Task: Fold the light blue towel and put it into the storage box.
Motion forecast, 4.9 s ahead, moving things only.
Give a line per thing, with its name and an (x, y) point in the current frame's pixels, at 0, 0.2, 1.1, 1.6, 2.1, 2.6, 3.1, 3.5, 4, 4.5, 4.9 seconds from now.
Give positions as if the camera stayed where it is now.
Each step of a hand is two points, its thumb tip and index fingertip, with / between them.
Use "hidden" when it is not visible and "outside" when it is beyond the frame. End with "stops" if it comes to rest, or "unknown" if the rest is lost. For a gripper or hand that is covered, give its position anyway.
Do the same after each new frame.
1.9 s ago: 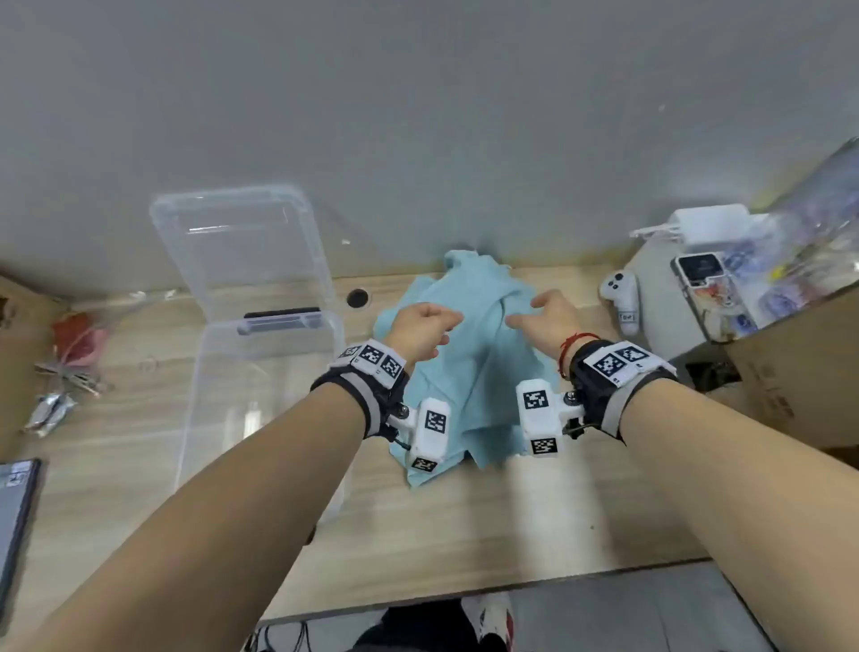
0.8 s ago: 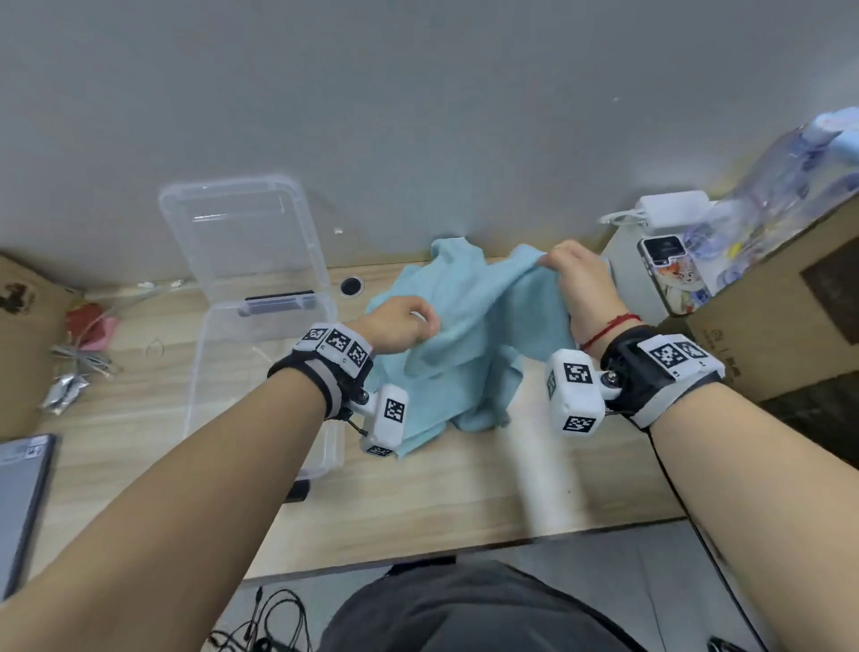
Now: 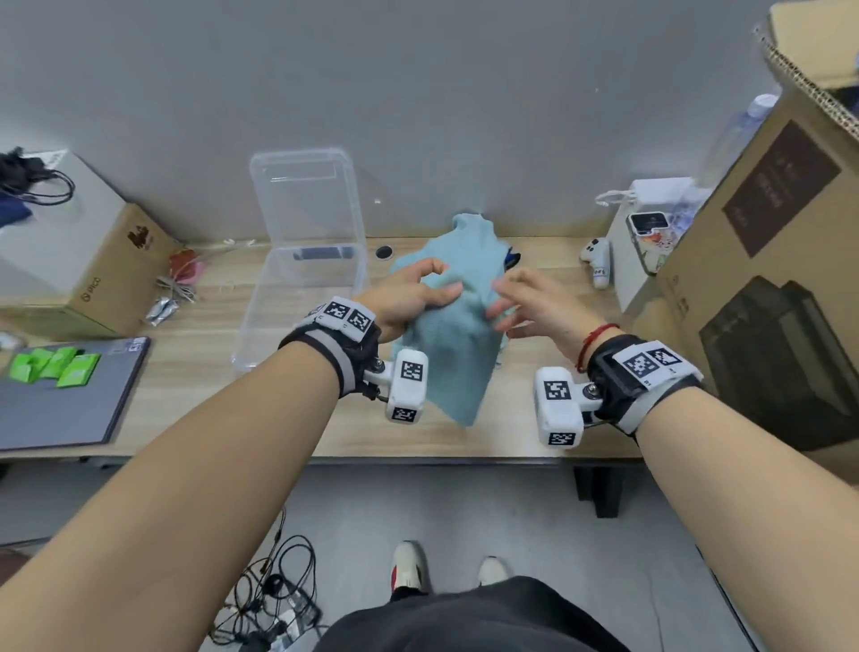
light blue towel: (460, 343) (437, 344) (419, 368) (399, 348) (404, 346) (416, 359) (422, 351) (425, 322) (442, 245) (464, 373) (472, 406)
left hand: (462, 291)/(451, 283) (461, 309)/(450, 279) (407, 341)/(409, 328) (378, 305)/(399, 303) (396, 348)/(412, 305) (405, 325)/(388, 315) (377, 302)/(372, 303) (355, 268)/(349, 280) (352, 202)/(357, 224) (395, 392)/(388, 405) (397, 415)/(397, 414)
right hand: (489, 288)/(496, 295) (453, 343)/(463, 304) (464, 369)/(456, 333) (424, 334)/(438, 329) (433, 305)/(450, 294) (444, 319)/(446, 293) (475, 346)/(474, 335) (499, 261)/(516, 273) (566, 191)/(566, 206) (558, 383)/(560, 391) (555, 410)/(559, 417)

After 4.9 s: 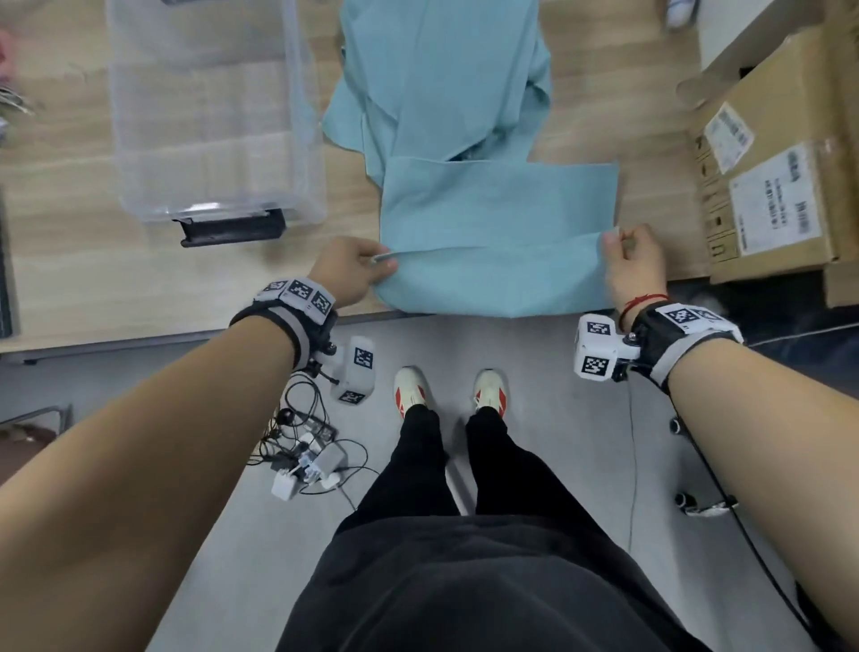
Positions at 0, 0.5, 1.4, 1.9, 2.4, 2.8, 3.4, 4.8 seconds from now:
light blue towel: (499, 239) (501, 222) (495, 217) (496, 236) (490, 242) (491, 241) (497, 238) (425, 248)
left hand: (395, 261)/(393, 259) (398, 161)/(393, 178) (424, 237)/(394, 234) (397, 280)/(379, 296) (386, 262)/(372, 257) (412, 296)/(415, 223) (447, 296)/(473, 226) (384, 237)/(375, 271)
right hand: (609, 232)/(611, 241) (625, 186)/(628, 185) (604, 183)/(624, 184) (508, 263)/(520, 238) (550, 251)/(579, 224) (582, 238)/(612, 224) (580, 243)/(593, 244) (470, 298)/(458, 277)

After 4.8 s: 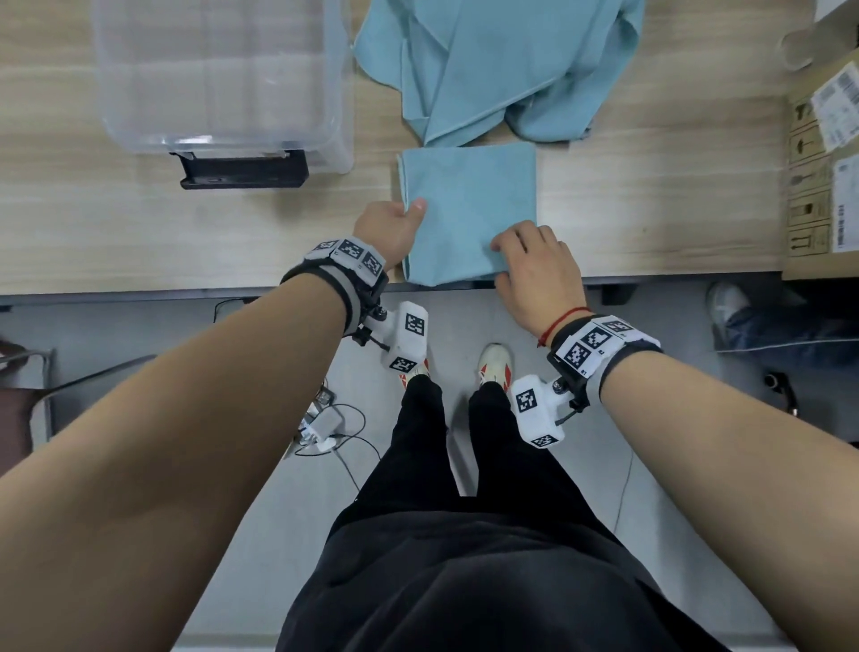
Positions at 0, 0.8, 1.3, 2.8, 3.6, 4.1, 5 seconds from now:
light blue towel: (467, 214) (474, 217) (471, 216) (472, 210) (475, 202) (475, 205) (494, 245)
left hand: (420, 196)/(406, 235) (435, 233)/(427, 212) (427, 240)/(401, 187) (432, 235)/(412, 248) (432, 166)/(403, 197) (434, 165)/(407, 200) (473, 224)/(460, 224)
right hand: (513, 276)/(501, 250) (547, 296)/(520, 258) (476, 273)/(473, 223) (521, 214)/(531, 234) (522, 174)/(543, 199) (481, 226)/(485, 179) (532, 266)/(519, 200)

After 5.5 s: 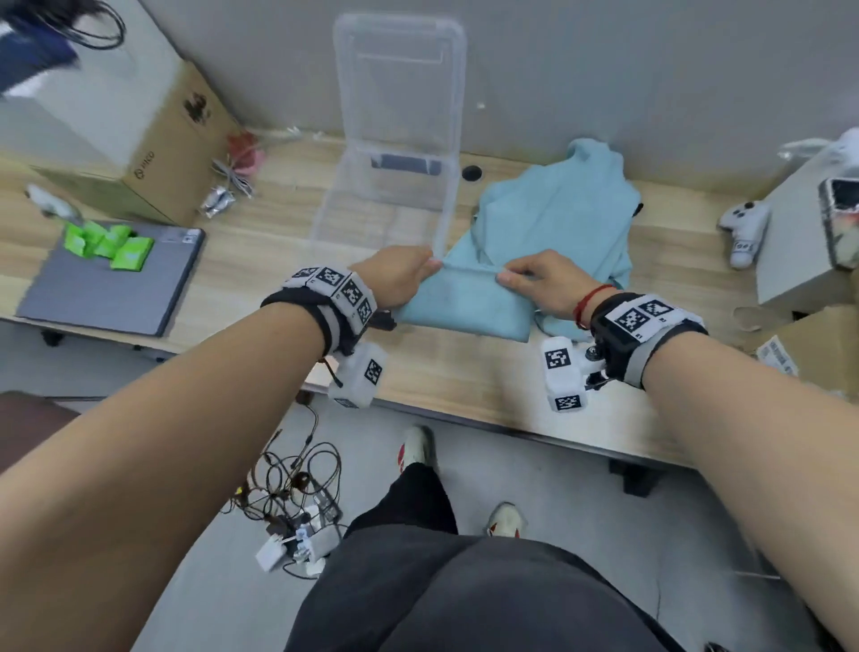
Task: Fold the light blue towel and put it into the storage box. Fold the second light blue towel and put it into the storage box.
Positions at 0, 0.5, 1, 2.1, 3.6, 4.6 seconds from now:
light blue towel: (467, 298) (380, 201) (388, 217) (389, 211) (382, 208) (382, 208)
light blue towel: (561, 215) (561, 215) (561, 215) (561, 215) (570, 202) (529, 242)
left hand: (436, 260)/(419, 277) (350, 171)/(348, 181) (353, 193)/(357, 201) (352, 166)/(361, 151) (567, 116)/(560, 145) (496, 162)/(511, 173)
right hand: (499, 277)/(517, 298) (415, 183)/(414, 194) (428, 207)/(427, 207) (396, 230)/(399, 207) (614, 168)/(628, 151) (540, 289)/(543, 278)

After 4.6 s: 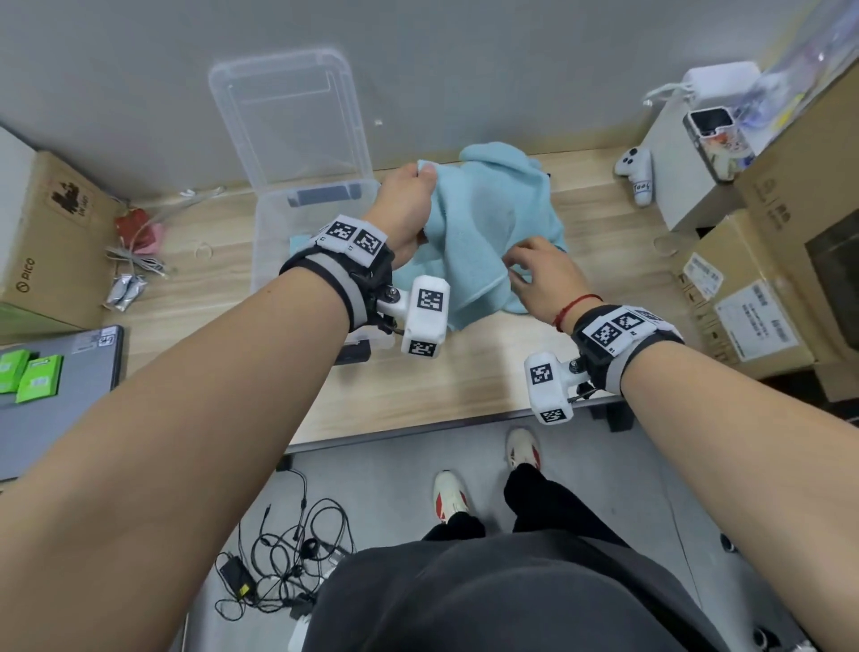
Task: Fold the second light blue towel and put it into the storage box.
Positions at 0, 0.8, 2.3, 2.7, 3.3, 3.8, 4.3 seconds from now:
light blue towel: (476, 235) (515, 249) (536, 266) (547, 220) (564, 52) (530, 159) (554, 134)
left hand: (428, 170)/(443, 176) (443, 234)/(449, 236) (480, 235)/(467, 224) (456, 162)/(455, 140) outside (385, 70)/(383, 107) (409, 66)/(409, 104)
right hand: (502, 274)/(500, 264) (572, 233)/(565, 228) (600, 225)/(619, 218) (645, 136)/(658, 144) outside (692, 56)/(668, 74) (744, 41)/(731, 66)

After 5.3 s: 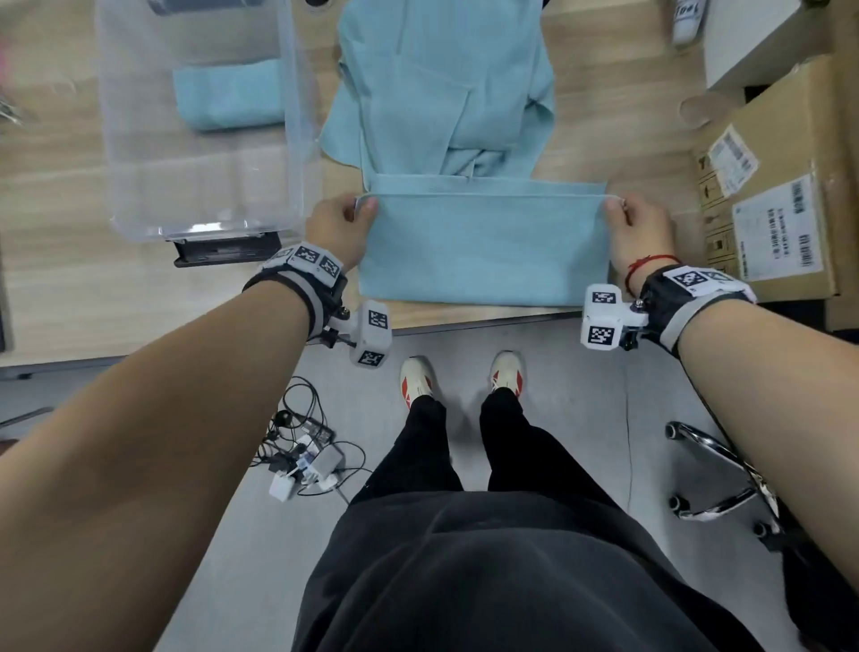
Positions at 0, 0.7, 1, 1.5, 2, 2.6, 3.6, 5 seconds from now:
light blue towel: (483, 245) (482, 236) (482, 236) (491, 249) (520, 253) (497, 255) (447, 261) (451, 264)
left hand: (371, 198)/(370, 220) (370, 184)/(367, 183) (383, 180)/(362, 183) (396, 205)/(385, 209) (479, 263)/(475, 239) (492, 274)/(488, 255) (417, 285)/(401, 288) (414, 281)/(391, 275)
right hand: (611, 202)/(607, 221) (597, 191)/(600, 191) (584, 193)/(608, 188) (585, 222)/(600, 220) (601, 247)/(610, 237) (539, 233)/(548, 237) (439, 287)/(450, 264) (476, 310)/(471, 269)

